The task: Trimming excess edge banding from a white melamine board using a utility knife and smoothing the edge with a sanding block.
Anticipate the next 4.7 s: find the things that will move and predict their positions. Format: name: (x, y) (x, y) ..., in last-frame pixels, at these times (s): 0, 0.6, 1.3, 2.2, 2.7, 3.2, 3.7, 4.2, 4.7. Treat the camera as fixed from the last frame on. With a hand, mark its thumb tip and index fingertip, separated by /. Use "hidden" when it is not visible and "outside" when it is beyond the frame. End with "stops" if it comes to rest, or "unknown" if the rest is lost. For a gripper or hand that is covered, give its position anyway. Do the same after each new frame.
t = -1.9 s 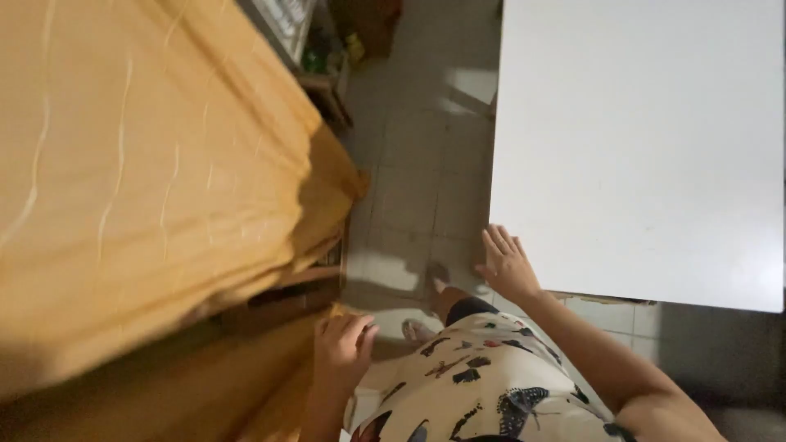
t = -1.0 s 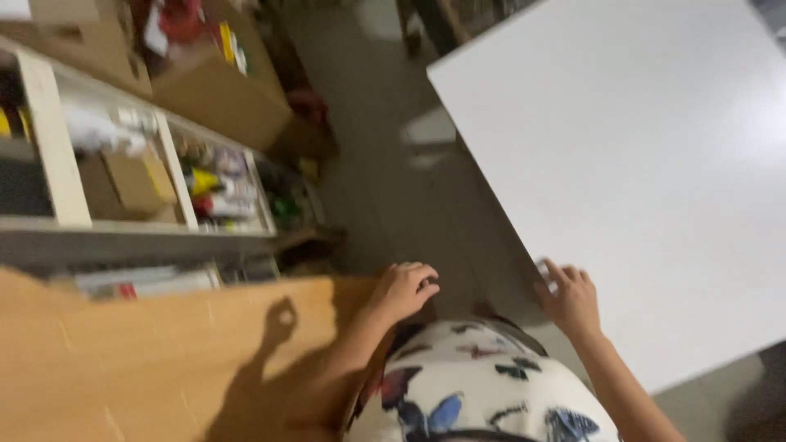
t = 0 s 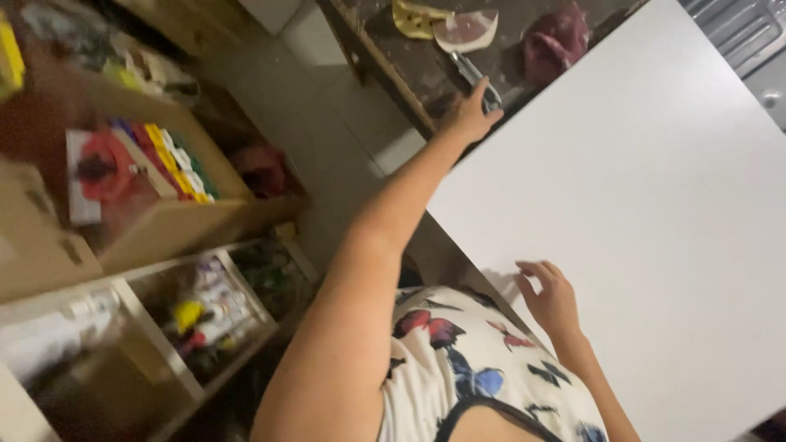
silver utility knife: (475, 81) (435, 121) (379, 154) (349, 150) (386, 178) (401, 170) (405, 175) (405, 179) (405, 183)
left hand: (501, 111)/(486, 77) (451, 171)/(473, 134) (390, 215)/(402, 207) (363, 172)/(369, 170) (391, 209)/(387, 205) (401, 193)/(386, 196) (401, 199)/(383, 202) stops
right hand: (519, 276)/(517, 267) (473, 218)/(479, 208) (403, 184)/(395, 178) (445, 213)/(448, 201) (455, 217)/(454, 214) (523, 182)/(531, 158) stops

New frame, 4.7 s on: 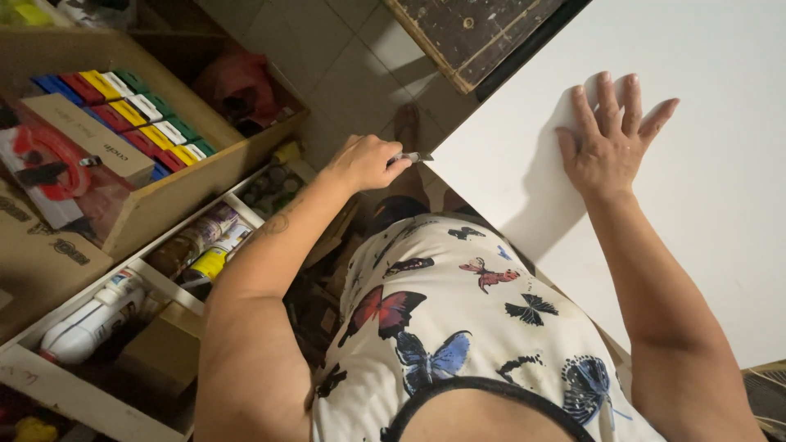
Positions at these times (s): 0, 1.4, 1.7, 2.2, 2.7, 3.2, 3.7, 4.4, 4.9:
silver utility knife: (402, 157) (365, 166) (373, 198) (380, 189) (402, 164) (403, 160) (404, 161) (406, 161) (422, 167)
left hand: (406, 161)/(385, 164) (370, 147)/(372, 143) (378, 201)/(388, 184) (393, 199)/(382, 177) (400, 167)/(395, 178) (406, 159)/(383, 169) (408, 163)/(388, 175) (409, 161)/(392, 172) (424, 175)/(408, 176)

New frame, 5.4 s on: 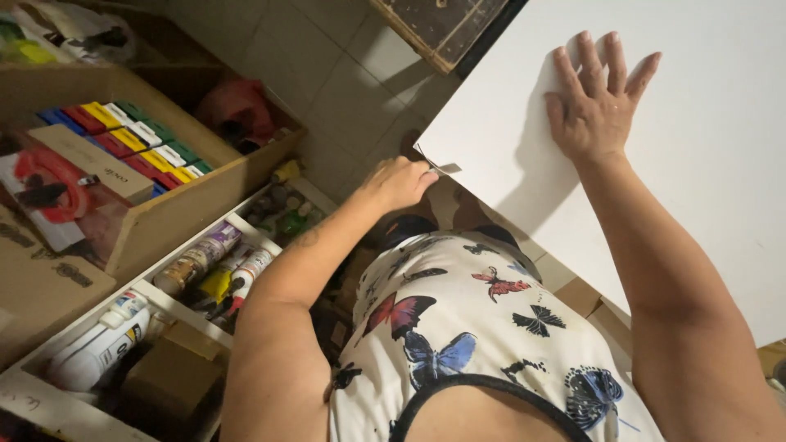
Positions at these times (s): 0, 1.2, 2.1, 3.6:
silver utility knife: (431, 172) (490, 218) (510, 228) (553, 261)
left hand: (435, 175)/(419, 182) (495, 224)/(475, 229) (511, 230)/(489, 241) (557, 265)/(542, 274)

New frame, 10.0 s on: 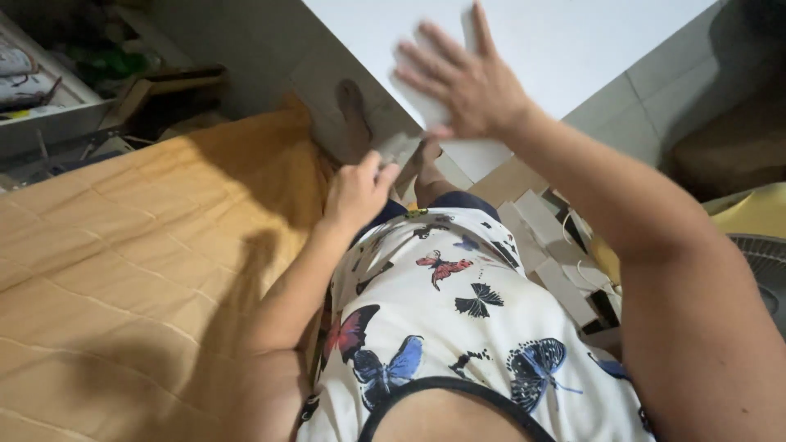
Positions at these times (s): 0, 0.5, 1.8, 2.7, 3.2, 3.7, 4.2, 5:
silver utility knife: (384, 160) (391, 121) (424, 139) (427, 143) (442, 155) (466, 188) (356, 143) (240, 74)
left hand: (394, 166)/(381, 174) (396, 125)/(381, 141) (433, 144)/(422, 162) (436, 150)/(423, 166) (447, 160)/(434, 168) (469, 187)/(456, 195) (363, 144)/(353, 160) (247, 67)/(251, 81)
right hand: (418, 142)/(390, 62) (511, 60)/(519, 8) (533, 45)/outside (532, 44)/outside (530, 43)/outside (531, 43)/outside (423, 170)/(409, 112) (327, 80)/(296, 3)

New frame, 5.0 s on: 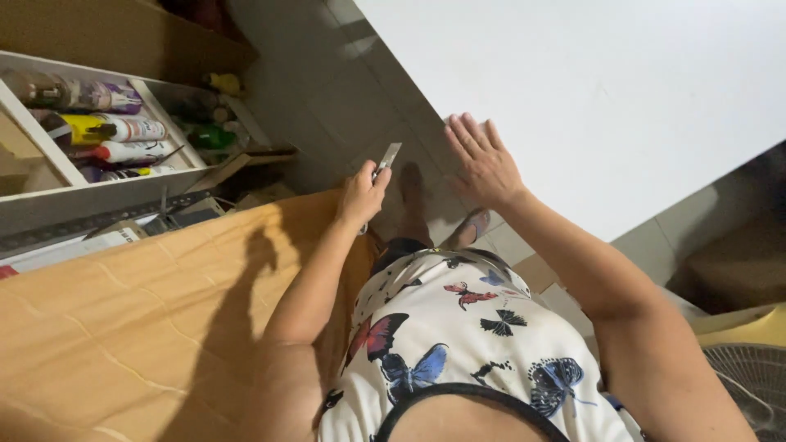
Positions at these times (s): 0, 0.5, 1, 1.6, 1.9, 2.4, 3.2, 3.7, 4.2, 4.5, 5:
silver utility knife: (379, 172) (339, 141) (317, 116) outside outside (349, 23) (350, 25) (357, 31) (324, 27) (340, 21) (345, 19)
left hand: (390, 168)/(383, 176) (347, 138)/(344, 143) (325, 111)/(325, 122) outside outside/(320, 13) (352, 21)/(348, 37) (351, 22)/(343, 41) (357, 26)/(352, 43) (332, 23)/(317, 37) (346, 16)/(333, 39) (351, 17)/(338, 38)
right hand: (446, 183)/(440, 133) (397, 123)/(391, 64) (371, 81)/(355, 15) outside outside outside outside stops

